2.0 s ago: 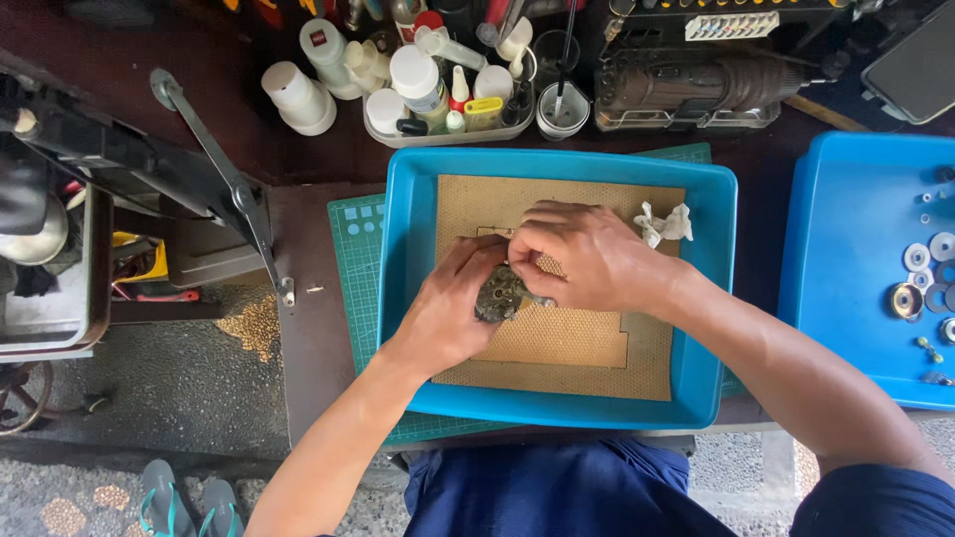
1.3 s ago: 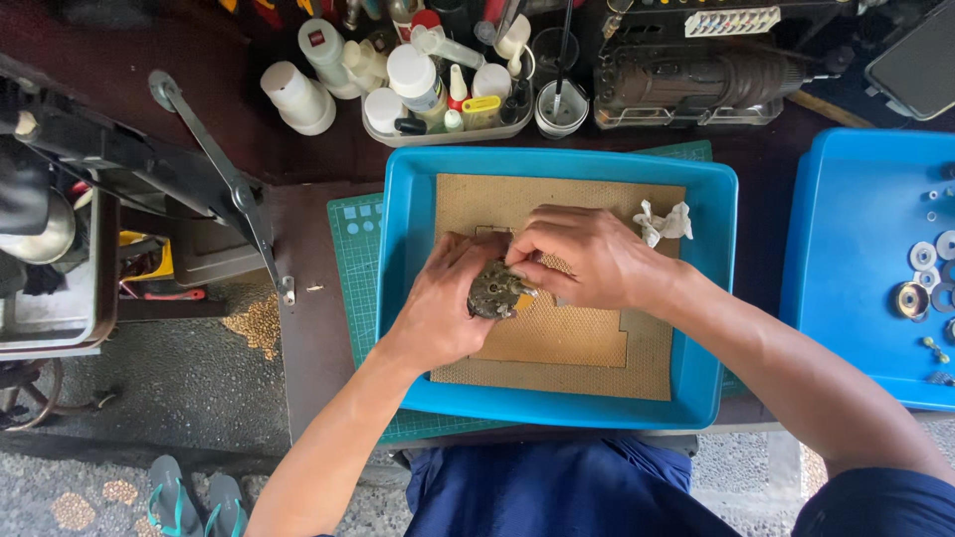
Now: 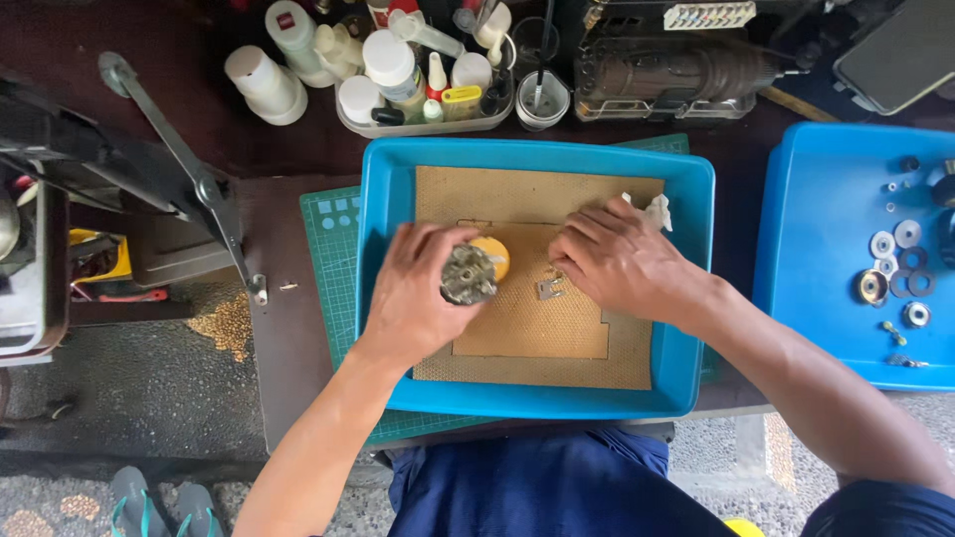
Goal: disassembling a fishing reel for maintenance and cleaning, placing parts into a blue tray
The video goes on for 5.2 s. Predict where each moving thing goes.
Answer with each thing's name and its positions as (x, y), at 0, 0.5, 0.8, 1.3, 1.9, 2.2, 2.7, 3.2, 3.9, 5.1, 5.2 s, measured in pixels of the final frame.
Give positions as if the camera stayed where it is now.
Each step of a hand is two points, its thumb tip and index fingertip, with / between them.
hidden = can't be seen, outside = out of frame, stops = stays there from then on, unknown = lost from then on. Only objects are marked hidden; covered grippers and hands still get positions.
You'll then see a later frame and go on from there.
left hand: (485, 293)/(478, 238) (492, 293)/(464, 222) (522, 318)/(478, 215) (453, 201)/(455, 185) (439, 196)/(440, 181) (426, 253)/(440, 183) (473, 313)/(477, 229) (491, 321)/(486, 250) (486, 318)/(487, 254) (650, 337)/(668, 284) (648, 334)/(662, 282)
right hand: (552, 258)/(567, 260) (570, 257)/(583, 261) (558, 265)/(554, 271) (534, 219)/(537, 231) (576, 266)/(588, 275) (556, 293)/(562, 293) (541, 281)/(539, 281) (523, 250)/(519, 244) (498, 246)/(529, 269) (900, 313)/(901, 318) (898, 340)/(897, 346)

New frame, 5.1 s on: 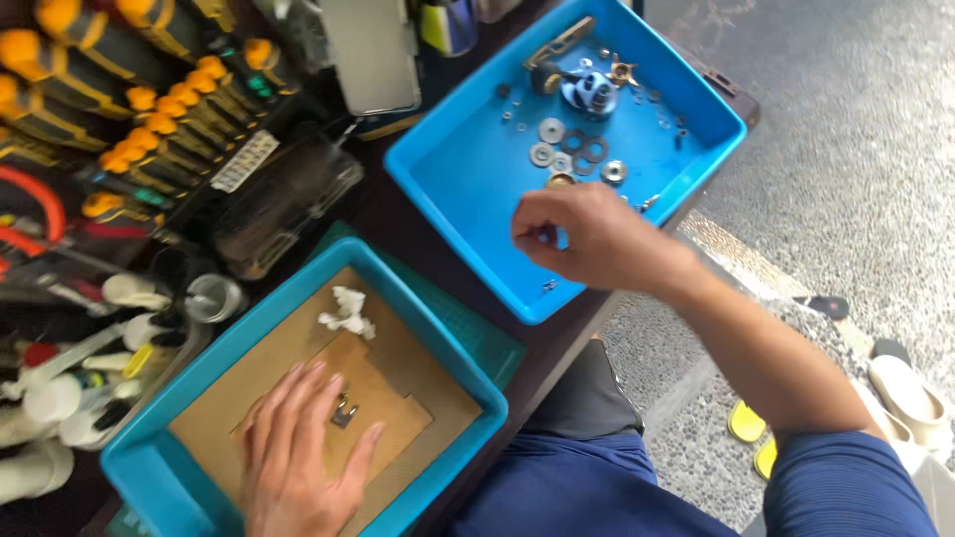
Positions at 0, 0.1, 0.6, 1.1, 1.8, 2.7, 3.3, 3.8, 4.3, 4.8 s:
left hand: (377, 418)/(340, 380) (377, 415)/(342, 378) (394, 392)/(365, 360) (430, 360)/(407, 326) (408, 365)/(382, 335) (323, 487)/(236, 440) (327, 491)/(259, 451) (326, 483)/(263, 446) (322, 489)/(263, 449) (319, 490)/(261, 452)
right hand: (519, 236)/(520, 241) (569, 232)/(568, 239) (602, 222)/(604, 237) (587, 230)/(584, 241) (604, 241)/(604, 243) (349, 398)/(358, 402) (361, 417)/(351, 399) (357, 408)/(351, 389) (354, 417)/(351, 390) (351, 408)/(352, 385)

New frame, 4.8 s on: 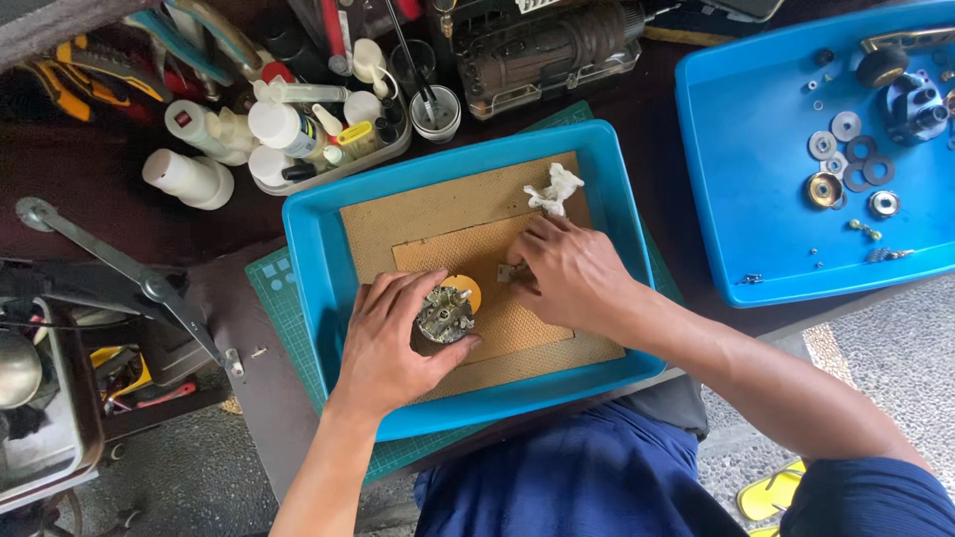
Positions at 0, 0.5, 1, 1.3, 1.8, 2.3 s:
small flat metal reel bracket: (507, 273) (558, 255) (627, 230) (827, 222) (831, 252) hidden
right hand: (514, 284)/(524, 264) (517, 281)/(519, 276) (619, 237)/(630, 234) (812, 223)/(828, 223) (832, 253)/(839, 269) (825, 230)/(843, 208)

